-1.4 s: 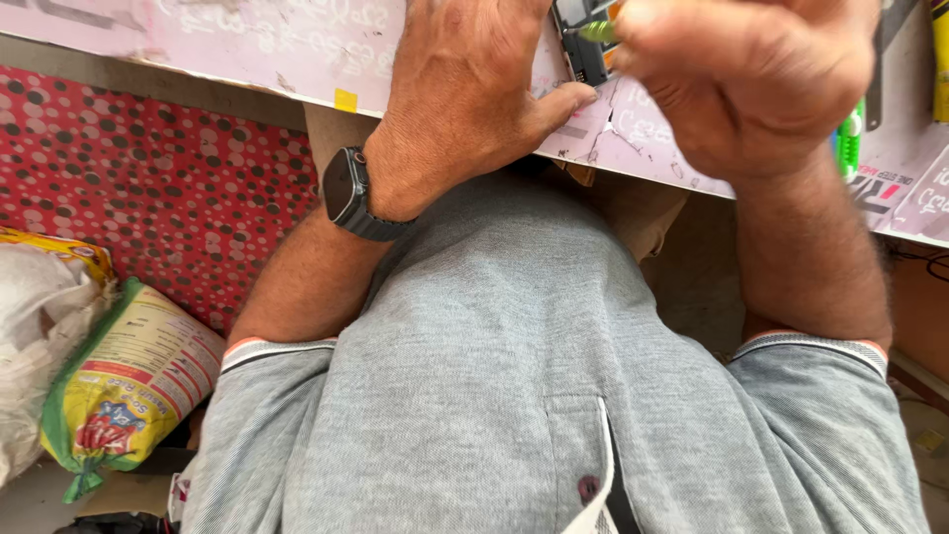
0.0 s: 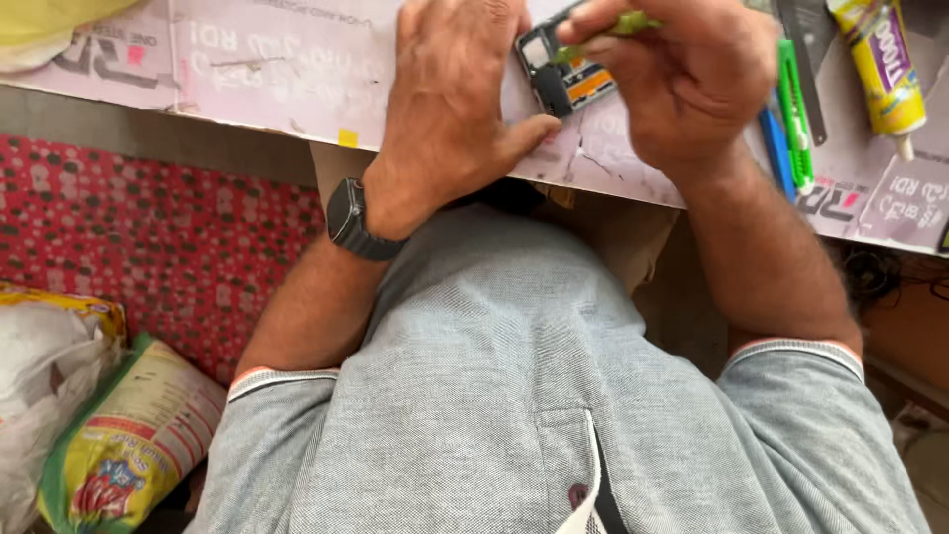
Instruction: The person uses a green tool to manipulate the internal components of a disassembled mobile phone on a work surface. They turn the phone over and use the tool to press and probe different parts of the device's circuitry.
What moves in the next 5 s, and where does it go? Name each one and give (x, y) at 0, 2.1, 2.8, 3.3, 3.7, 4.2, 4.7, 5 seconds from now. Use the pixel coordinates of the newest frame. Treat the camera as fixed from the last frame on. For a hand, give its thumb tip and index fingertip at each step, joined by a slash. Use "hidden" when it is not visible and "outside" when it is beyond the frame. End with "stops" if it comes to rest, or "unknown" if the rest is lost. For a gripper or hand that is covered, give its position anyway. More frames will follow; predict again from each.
green screwdriver: (611, 31) hidden hidden (647, 74) (606, 68) (571, 91) (572, 95) (585, 81)
opened black phone with exposed circuitry: (581, 53) hidden (582, 58) (582, 58) (561, 65) (541, 67) (544, 74) (557, 52)

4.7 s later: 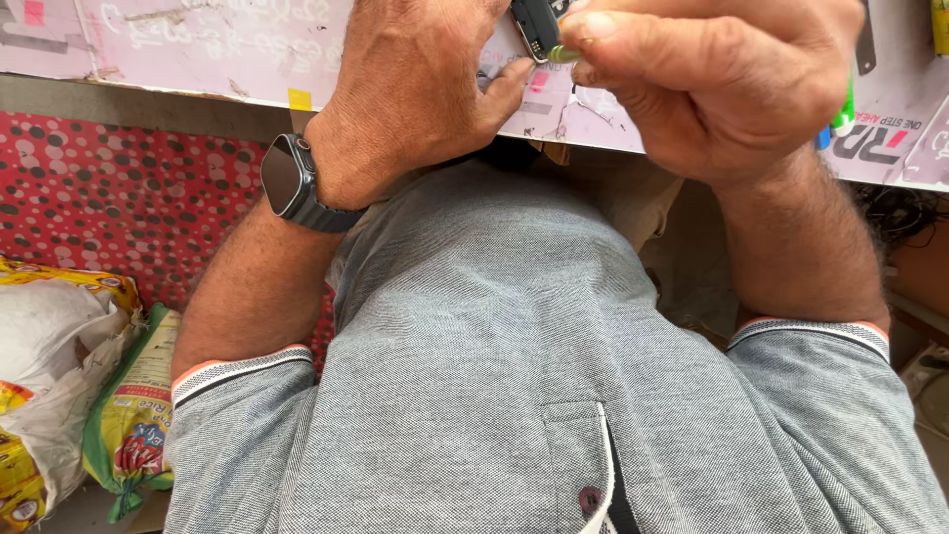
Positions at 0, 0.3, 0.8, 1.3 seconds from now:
green screwdriver: (564, 55) (578, 37) hidden hidden
opened black phone with exposed circuitry: (540, 18) outside outside outside
left hand: (514, 69)/(508, 6) (515, 65)/outside (521, 95)/outside (522, 96)/(531, 6)
right hand: (577, 66)/(586, 40) (563, 68)/(598, 30) (558, 99)/(578, 51) (559, 104)/(566, 61)

